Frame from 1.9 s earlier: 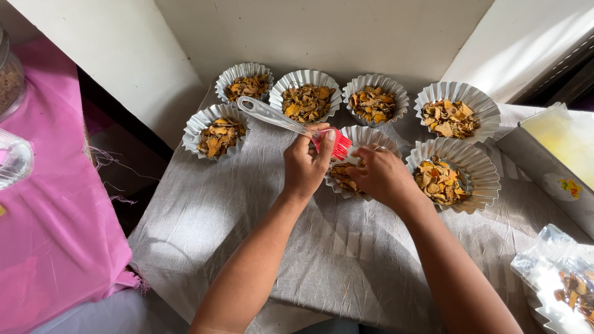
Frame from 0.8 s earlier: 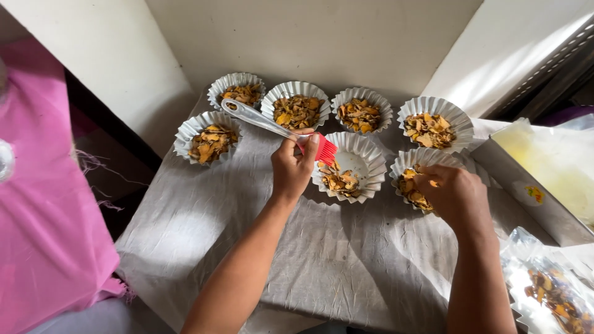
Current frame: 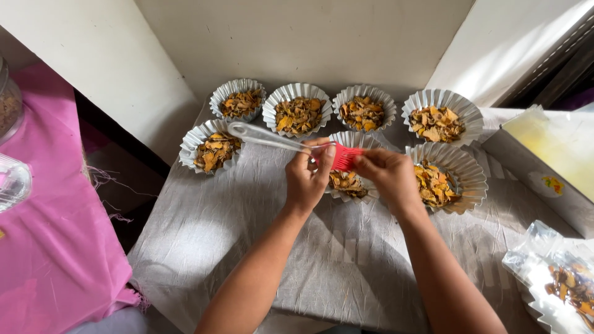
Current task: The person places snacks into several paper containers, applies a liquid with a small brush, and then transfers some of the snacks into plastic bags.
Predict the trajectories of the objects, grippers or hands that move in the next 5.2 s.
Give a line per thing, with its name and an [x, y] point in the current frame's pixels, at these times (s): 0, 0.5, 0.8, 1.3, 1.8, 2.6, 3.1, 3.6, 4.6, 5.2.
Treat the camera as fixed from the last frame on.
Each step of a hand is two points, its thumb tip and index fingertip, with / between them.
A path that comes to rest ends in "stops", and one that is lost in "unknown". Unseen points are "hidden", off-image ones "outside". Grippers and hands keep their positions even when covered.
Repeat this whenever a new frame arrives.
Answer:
red silicone brush with clear handle: [293, 145] [290, 139] [287, 139] [300, 143] [286, 136] [279, 142] [285, 141] stops
left hand: [333, 149]/[328, 143] [324, 147]/[321, 139] [323, 144]/[318, 138] [334, 150]/[330, 144] [321, 143]/[317, 138] stops
right hand: [356, 160]/[357, 153] [411, 163]/[419, 152] [349, 191]/[350, 179] [358, 159]/[355, 150] [379, 177]/[377, 162] [350, 176]/[350, 169] [354, 161]/[358, 156] [425, 164]/[417, 148] [332, 189]/[335, 177] [345, 163]/[344, 156]

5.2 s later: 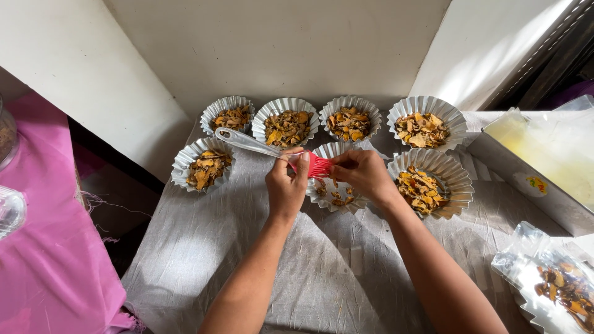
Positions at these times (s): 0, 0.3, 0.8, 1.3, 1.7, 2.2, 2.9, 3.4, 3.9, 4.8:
red silicone brush with clear handle: [275, 152] [273, 151] [272, 152] [260, 153] [262, 152] [266, 153] [271, 153] [266, 153] [276, 155] [275, 155]
right hand: [330, 171]/[329, 164] [362, 157]/[360, 148] [411, 184]/[410, 175] [321, 193]/[326, 165] [332, 194]/[328, 179] [341, 196]/[330, 189] [332, 211]/[330, 195] [329, 190]/[330, 186] [365, 169]/[364, 167] [334, 201]/[327, 186]

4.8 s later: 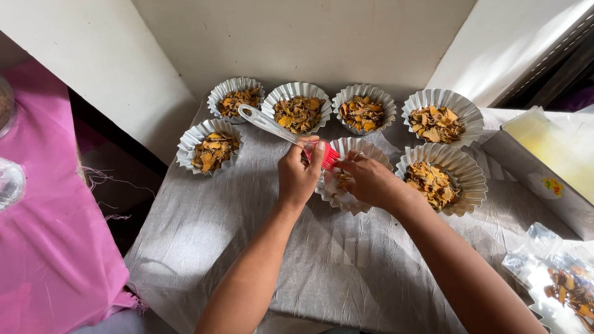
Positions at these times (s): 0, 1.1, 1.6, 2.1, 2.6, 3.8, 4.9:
red silicone brush with clear handle: [290, 136] [284, 136] [207, 142] [312, 95] [325, 103] [312, 107] [312, 107]
fluted metal tin: [354, 174] [354, 174] [354, 174] [354, 174] [354, 174] [287, 237] [234, 239]
left hand: [322, 145]/[318, 141] [321, 141]/[317, 135] [260, 122]/[255, 107] [305, 106]/[300, 104] [323, 114]/[312, 109] [314, 264]/[307, 266] [393, 320]/[381, 298]
right hand: [344, 187]/[337, 172] [433, 168]/[427, 163] [410, 183]/[413, 172] [414, 179]/[415, 171] [392, 186]/[400, 165] [381, 201]/[384, 194] unknown

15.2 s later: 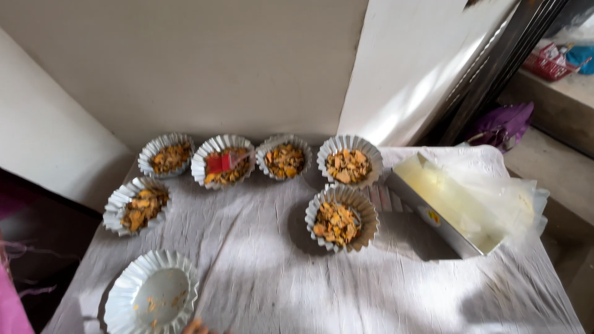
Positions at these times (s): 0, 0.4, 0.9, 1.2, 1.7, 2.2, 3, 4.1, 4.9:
fluted metal tin: [152, 294] [152, 294] [156, 283] [162, 282] [150, 267] [157, 276] stops
fluted metal tin: [342, 219] [342, 219] [342, 219] [342, 219] [342, 219] [342, 219] [342, 219] [347, 221] [313, 216]
empty clear plastic zip bag: hidden hidden [480, 190] [486, 199] [467, 176] [382, 264] [357, 268] [403, 237] [363, 210]

